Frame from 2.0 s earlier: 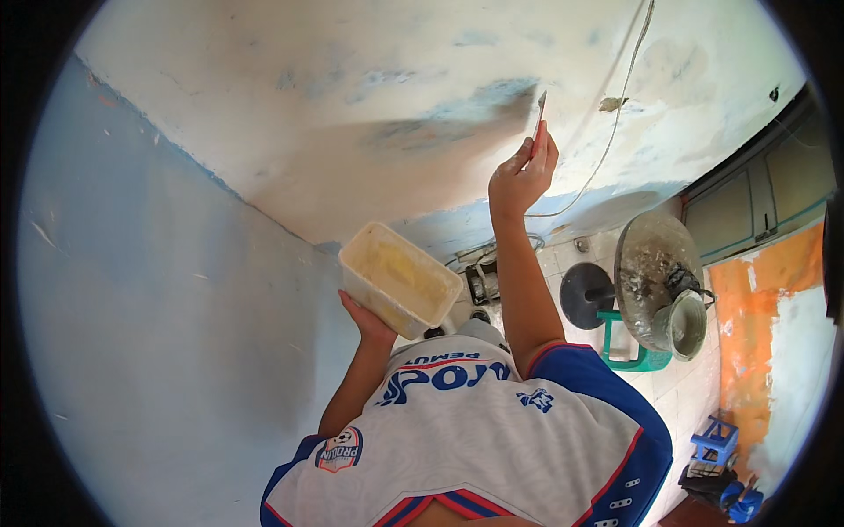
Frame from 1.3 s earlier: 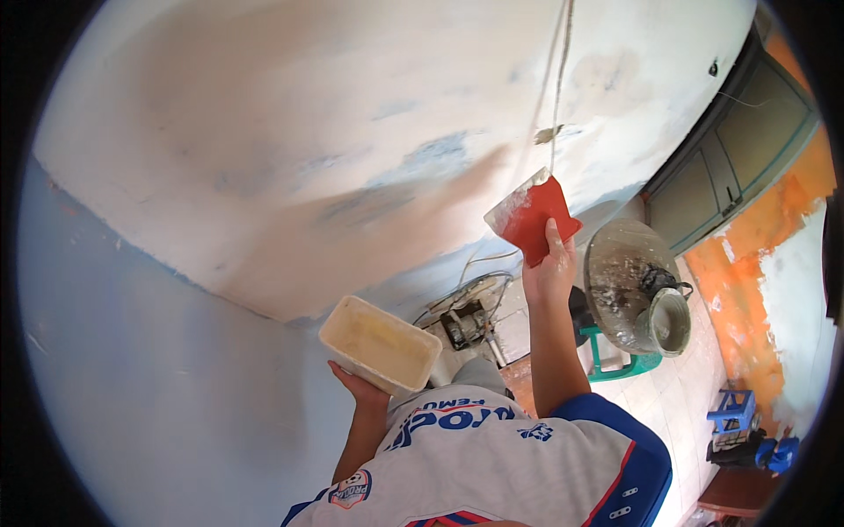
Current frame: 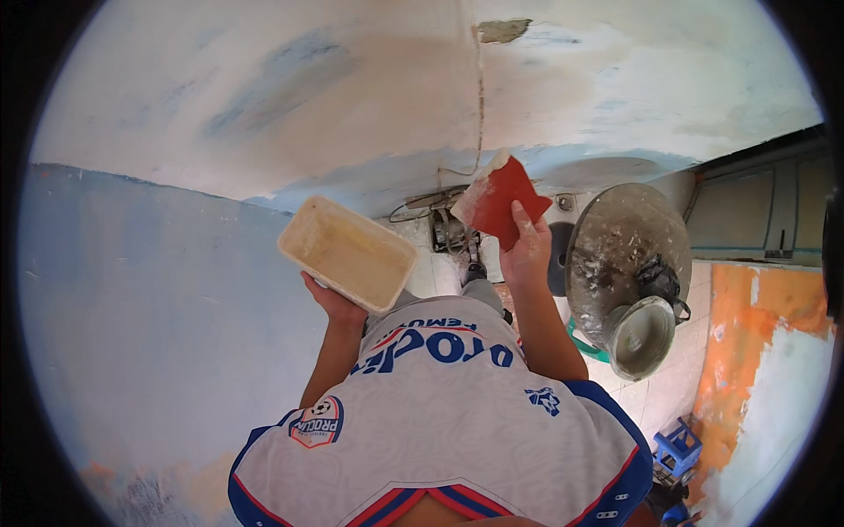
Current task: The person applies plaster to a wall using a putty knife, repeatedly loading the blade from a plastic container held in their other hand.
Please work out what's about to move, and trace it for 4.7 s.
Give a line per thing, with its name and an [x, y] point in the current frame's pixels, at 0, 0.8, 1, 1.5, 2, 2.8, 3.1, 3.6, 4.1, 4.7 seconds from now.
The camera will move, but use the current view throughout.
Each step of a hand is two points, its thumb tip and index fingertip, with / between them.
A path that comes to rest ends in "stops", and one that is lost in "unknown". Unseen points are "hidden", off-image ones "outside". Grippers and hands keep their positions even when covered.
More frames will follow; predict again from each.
red putty knife: [501, 199] [471, 131] [461, 124] [462, 130] [455, 141] [444, 136] [481, 133] [441, 139] [462, 153] [448, 140]
rectangular plastic plaster container: [348, 254] hidden hidden hidden hidden hidden hidden hidden hidden [250, 235]
right hand: [519, 204]/[515, 190] [454, 142]/[477, 132] [445, 134]/[468, 118] [448, 147]/[465, 124] [448, 157]/[458, 135] [442, 146]/[453, 128] [461, 148]/[479, 131] [438, 157]/[451, 136] [448, 169]/[461, 150] [442, 155]/[459, 135]

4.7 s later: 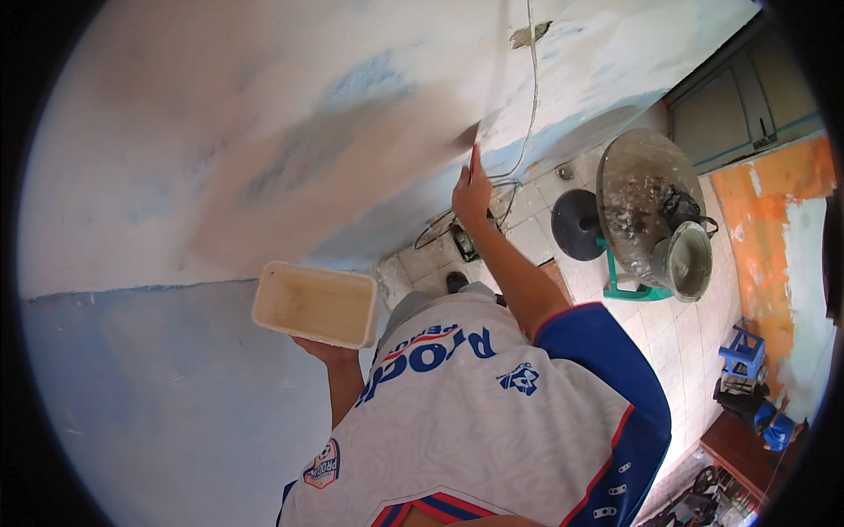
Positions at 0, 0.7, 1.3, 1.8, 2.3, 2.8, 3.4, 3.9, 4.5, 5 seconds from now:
red putty knife: [475, 149] [502, 145] [463, 156] [448, 171] [437, 177] [435, 182] [467, 158] [439, 160] [450, 184] [482, 166]
rectangular plastic plaster container: [315, 304] [310, 300] hidden hidden [319, 299] [320, 299] [327, 299] [338, 291] [330, 297] [327, 304]
right hand: [474, 164]/[484, 141] [480, 167]/[498, 147] [453, 174]/[472, 149] [443, 189]/[459, 163] [439, 194]/[450, 171] [435, 203]/[447, 176] [447, 184]/[466, 158] [432, 187]/[450, 160] [448, 207]/[456, 182] [471, 184]/[483, 159]

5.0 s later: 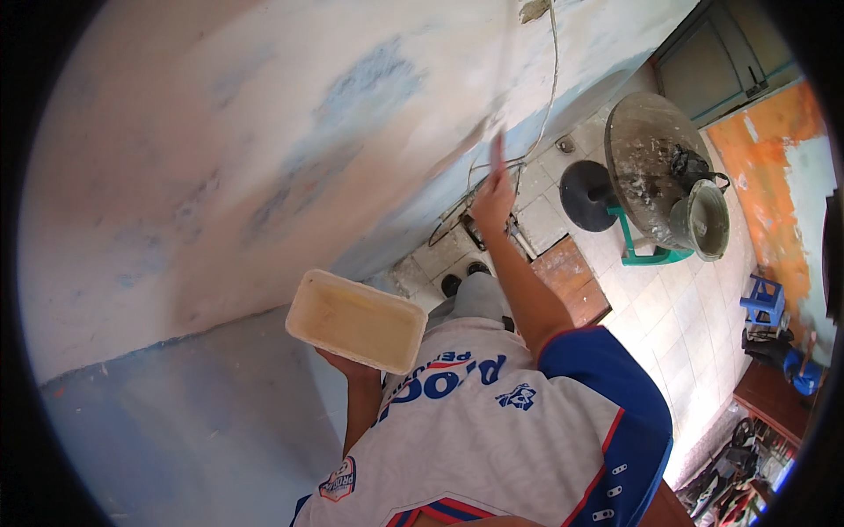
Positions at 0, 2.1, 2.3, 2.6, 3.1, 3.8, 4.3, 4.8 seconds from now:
red putty knife: [497, 152] [470, 163] [516, 144] [474, 169] [481, 169] [494, 146] [497, 194] [609, 268]
rectangular plastic plaster container: [356, 321] hidden [361, 319] [359, 314] [362, 305] [363, 317] [376, 295] [470, 263]
right hand: [488, 172]/[497, 145] [473, 183]/[480, 162] [505, 160]/[516, 141] [477, 181]/[485, 161] [479, 184]/[486, 164] [479, 170]/[491, 151] [517, 211]/[516, 189] [642, 282]/[653, 243]

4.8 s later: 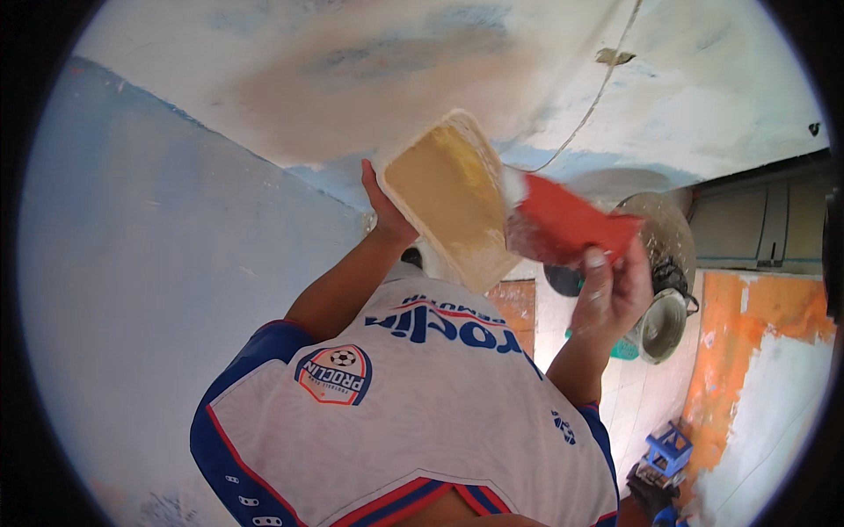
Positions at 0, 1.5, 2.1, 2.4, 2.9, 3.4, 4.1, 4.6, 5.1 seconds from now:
red putty knife: [564, 221] [544, 235] [506, 236] [463, 238] [393, 242] [360, 206] [348, 215] [446, 233] [549, 272]
rectangular plastic plaster container: [452, 198] hidden [507, 225] [481, 222] [420, 232] [389, 218] [374, 217] [415, 234] [472, 249]
right hand: [587, 249]/[608, 220] [561, 248]/[555, 220] [536, 245]/[522, 216] [488, 247]/[475, 221] [418, 249]/[412, 219] [379, 214]/[379, 189] [373, 222]/[373, 192] [471, 232]/[476, 207] [576, 270]/[572, 251]

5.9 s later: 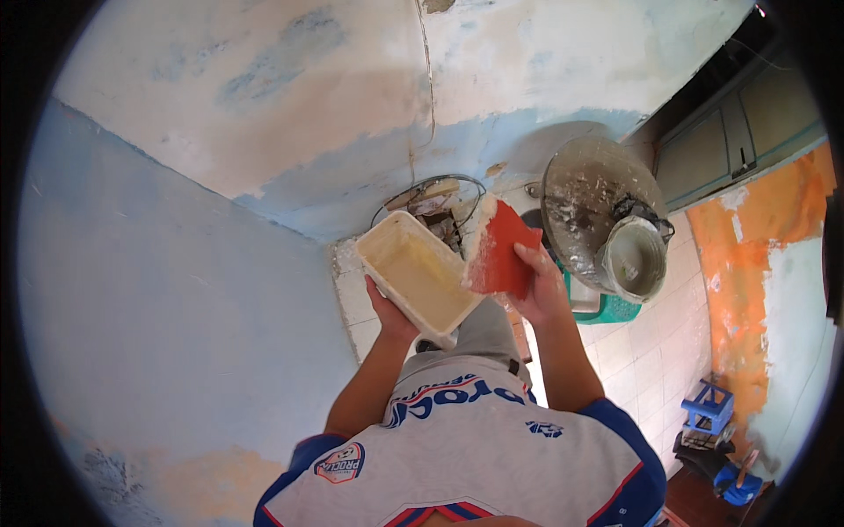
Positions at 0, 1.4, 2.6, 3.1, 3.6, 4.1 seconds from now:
red putty knife: [500, 248] [501, 34] [497, 36] [481, 35] [474, 39] [490, 41]
rectangular plastic plaster container: [421, 275] [290, 217] [286, 198] stops
left hand: [365, 276]/[400, 251] [253, 231]/[278, 202] [250, 207]/[277, 184] [248, 213]/[274, 187] stops
right hand: [519, 248]/[510, 223] [490, 42]/[505, 32] [487, 58]/[487, 28] [472, 56]/[480, 26] [472, 59]/[477, 29] [485, 57]/[492, 32]

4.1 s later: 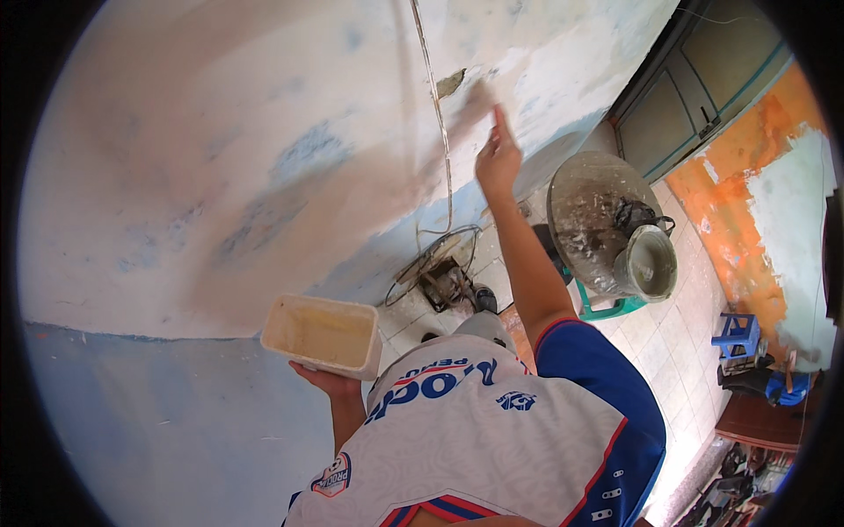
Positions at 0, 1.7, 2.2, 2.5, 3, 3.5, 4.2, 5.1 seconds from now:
red putty knife: [498, 112] [479, 98] [477, 102] [517, 106] [521, 92] [517, 88] [444, 173] [449, 160]
rectangular plastic plaster container: [322, 336] [377, 301] [380, 315] [370, 319] [349, 309] [305, 311] [293, 317] [343, 287]
left hand: [289, 363]/[304, 326] [343, 328]/[353, 284] [349, 345]/[354, 300] [338, 348]/[341, 300] [317, 332]/[328, 291] [276, 327]/[292, 290] [258, 333]/[276, 300] [298, 310]/[316, 270]
right hand: [497, 131]/[500, 102] [478, 129]/[485, 95] [474, 133]/[479, 101] [504, 132]/[508, 100] [503, 122]/[513, 90] [501, 121]/[512, 97] [451, 184]/[450, 160] [462, 168]/[458, 141]

